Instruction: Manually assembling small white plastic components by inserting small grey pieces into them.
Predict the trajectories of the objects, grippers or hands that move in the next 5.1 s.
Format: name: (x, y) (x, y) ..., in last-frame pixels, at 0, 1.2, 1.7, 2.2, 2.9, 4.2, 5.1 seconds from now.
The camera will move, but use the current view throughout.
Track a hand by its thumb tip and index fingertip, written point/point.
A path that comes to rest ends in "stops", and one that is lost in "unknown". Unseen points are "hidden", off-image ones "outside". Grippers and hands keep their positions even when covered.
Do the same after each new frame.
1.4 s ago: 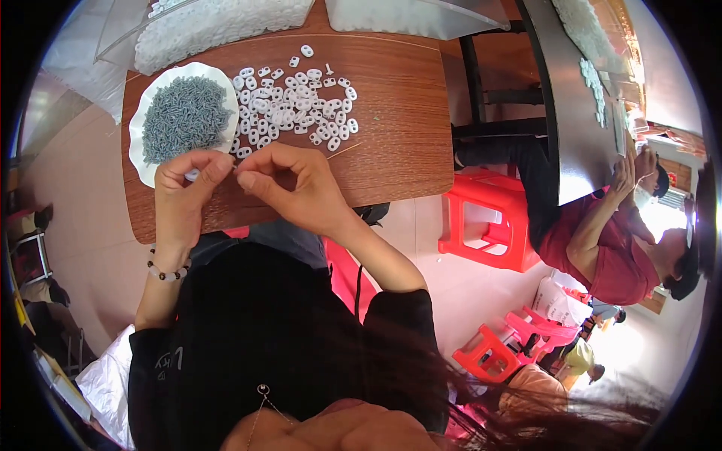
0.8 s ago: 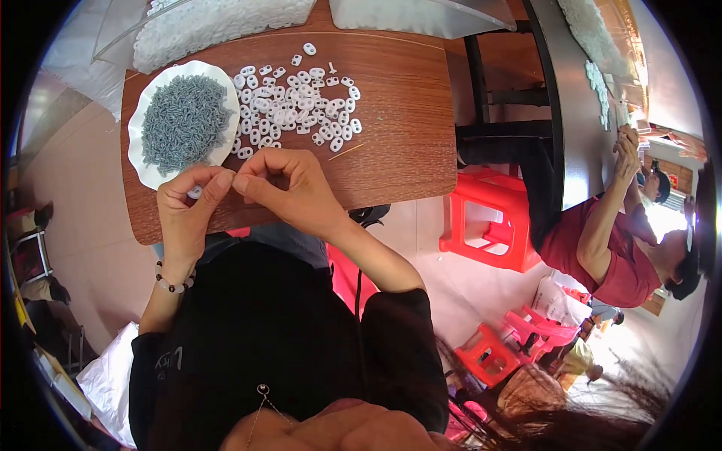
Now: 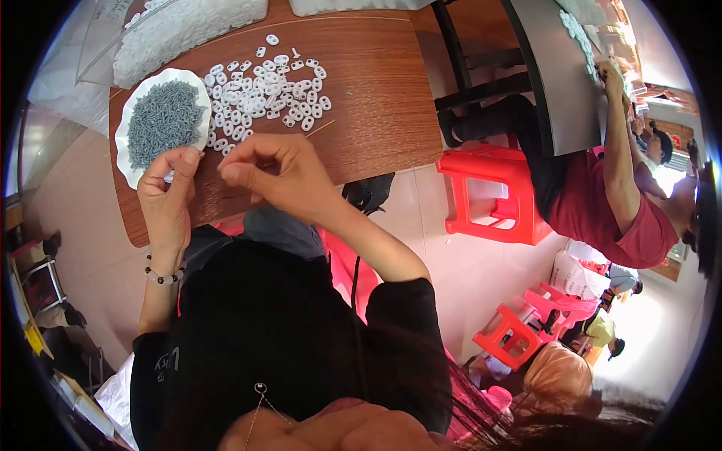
white oval two-hole plastic piece: (169, 177) (182, 181) (182, 180) (182, 179) (183, 178) hidden (145, 182)
small white plastic insert: hidden (217, 154) (219, 153) (219, 153) (219, 152) (212, 165) (184, 132)
left hand: (190, 155)/(197, 155) (204, 160)/(211, 161) (205, 159)/(212, 160) unknown
right hand: (233, 170)/(231, 165) (224, 157)/(227, 153) (226, 155)/(228, 151) (226, 157)/(228, 153) (227, 154)/(228, 149) (217, 168)/(214, 166) (189, 133)/(189, 124)

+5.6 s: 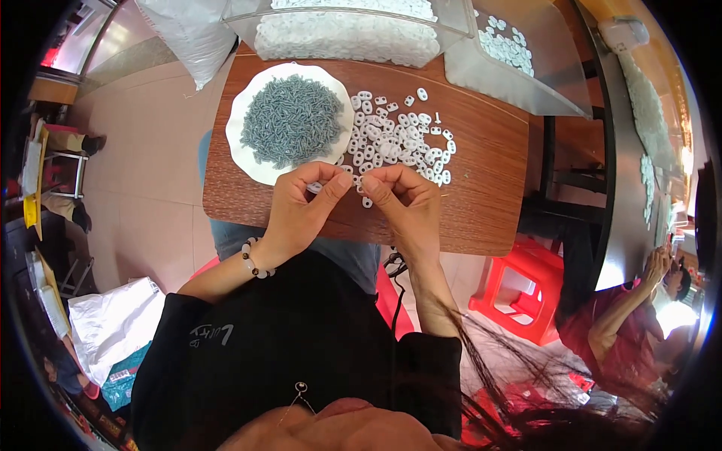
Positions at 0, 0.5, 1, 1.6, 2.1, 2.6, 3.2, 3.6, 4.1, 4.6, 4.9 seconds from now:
white oval two-hole plastic piece: (315, 187) (315, 191) (315, 187) (328, 190) (321, 181) (67, 102) (234, 153) (342, 192) (334, 192) (332, 184) (336, 186)
small white plastic insert: (360, 183) (358, 187) (355, 186) (365, 182) (373, 178) (386, 179) (394, 180) (393, 181) (387, 185) (362, 189) (360, 190)
left hand: (347, 180)/(347, 182) (348, 184)/(349, 186) (349, 180)/(348, 184) (357, 183)/(358, 184) (318, 175)/(337, 163) (72, 106)/(76, 80) (332, 186)/(349, 178) (336, 197)/(349, 191) (328, 195)/(339, 194) (323, 186)/(333, 182) (326, 185)/(335, 180)
right hand: (366, 182)/(367, 179) (365, 188)/(365, 186) (360, 184)/(362, 183) (374, 184)/(374, 179) (378, 178)/(379, 169) (394, 179)/(393, 172) (400, 185)/(402, 170) (397, 186)/(399, 171) (395, 189)/(396, 176) (367, 191)/(370, 182) (367, 192)/(366, 183)

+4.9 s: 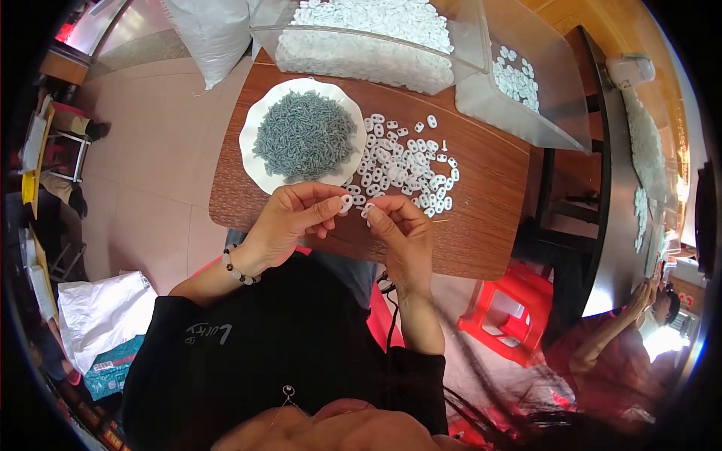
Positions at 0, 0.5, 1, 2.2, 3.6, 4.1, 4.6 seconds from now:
white oval two-hole plastic piece: (345, 204) (341, 204) (351, 217) (353, 218) (348, 212) stops
left hand: (336, 203)/(344, 198) (338, 199)/(345, 199) (343, 211)/(352, 206) (346, 215)/(354, 218) (339, 213)/(345, 209) stops

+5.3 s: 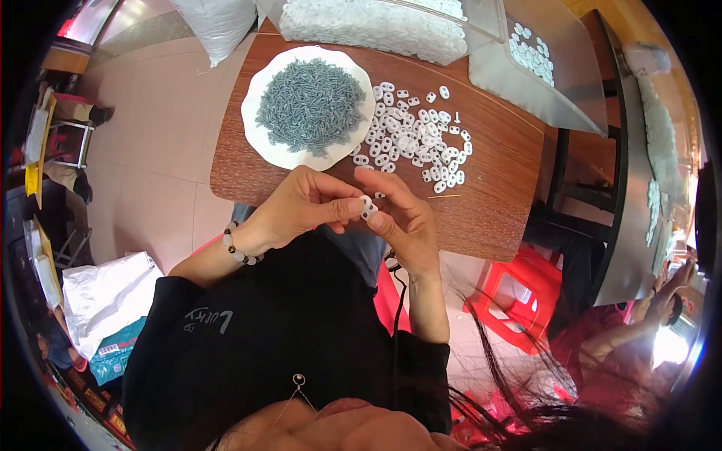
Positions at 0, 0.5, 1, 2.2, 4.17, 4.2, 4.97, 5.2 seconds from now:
white oval two-hole plastic piece: (368, 207) (367, 232) (362, 250) (377, 218) (465, 174) (465, 174) hidden hidden
left hand: (358, 204)/(365, 202) (363, 229)/(361, 241) (358, 247)/(356, 259) (370, 214)/(375, 225) (341, 190)/(354, 202) (341, 191)/(353, 202) (132, 99)/(154, 87) (136, 96)/(160, 83)
right hand: (371, 217)/(365, 180) (369, 248)/(352, 212) (361, 261)/(349, 230) (385, 232)/(366, 194) (481, 182)/(458, 152) (481, 182)/(458, 152) (578, 102)/(575, 89) (561, 75)/(568, 67)

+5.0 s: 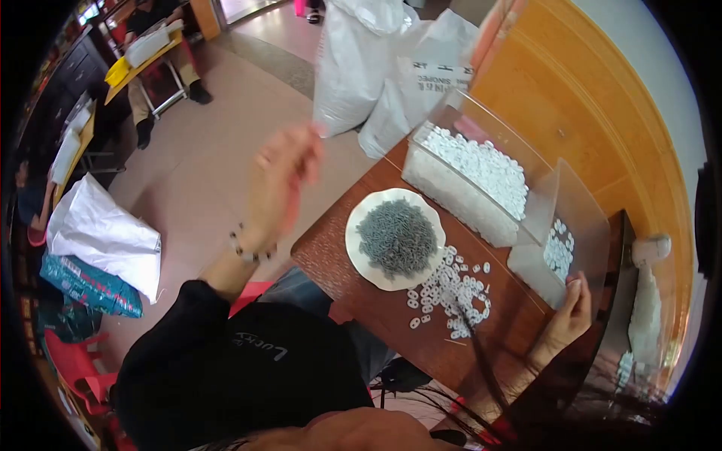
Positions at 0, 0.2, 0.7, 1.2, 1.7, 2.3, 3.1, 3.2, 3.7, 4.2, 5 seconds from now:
small white plastic insert: hidden hidden hidden (424, 311) (421, 317) (422, 321) (400, 320) (401, 318) (403, 317) (415, 319) (413, 320)
left hand: (307, 157)/(324, 161) (311, 158)/(330, 162) (374, 252)/(380, 245) (383, 313)/(388, 311) (388, 301)/(390, 298) (397, 306)/(398, 305) (397, 319)/(394, 321) (398, 318)/(394, 320) (400, 319)/(397, 318) (371, 280)/(374, 273) (378, 288)/(381, 278)
right hand: (573, 281)/(575, 271) (570, 257)/(578, 251) (473, 306)/(477, 296) (430, 318)/(434, 308) (425, 317)/(430, 314) (428, 323)/(431, 318) (401, 326)/(403, 324) (401, 325)/(403, 324) (405, 322)/(406, 321) (417, 321)/(417, 324) (415, 320)/(414, 321)

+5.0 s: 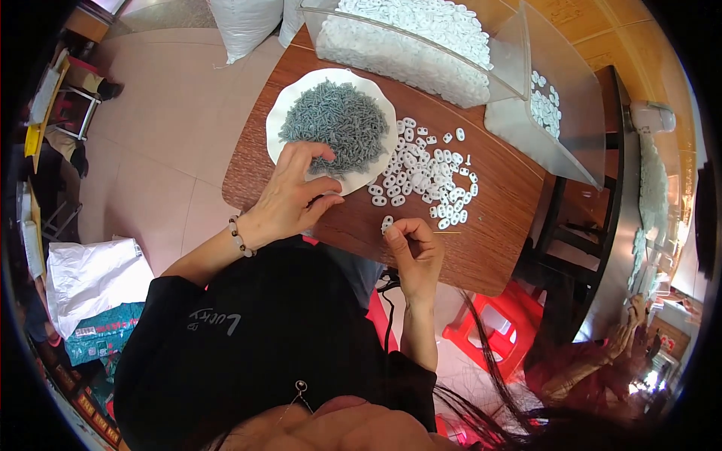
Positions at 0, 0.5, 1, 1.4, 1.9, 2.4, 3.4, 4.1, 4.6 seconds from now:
small white plastic insert: (388, 230) (387, 222) (378, 213) (380, 213) (381, 211) (382, 211) (386, 214) (436, 227) (449, 249)
small grey pin: hidden hidden (369, 208) (374, 211) (377, 210) (378, 211) (381, 210) (430, 222) (443, 245)
left hand: (335, 202)/(334, 189) (338, 164)/(339, 166) (367, 200)/(365, 208) (373, 203)/(371, 208) (374, 201)/(374, 207) (376, 199)/(375, 210) (375, 197)/(380, 208) (382, 212)/(387, 198) (393, 210)/(394, 195)
right hand: (391, 230)/(390, 231) (390, 223)/(390, 226) (382, 214)/(382, 217) (385, 212)/(386, 216) (388, 212)/(389, 215) (388, 213)/(389, 216) (393, 211)/(390, 213) (442, 228)/(438, 228) (455, 252)/(449, 250)

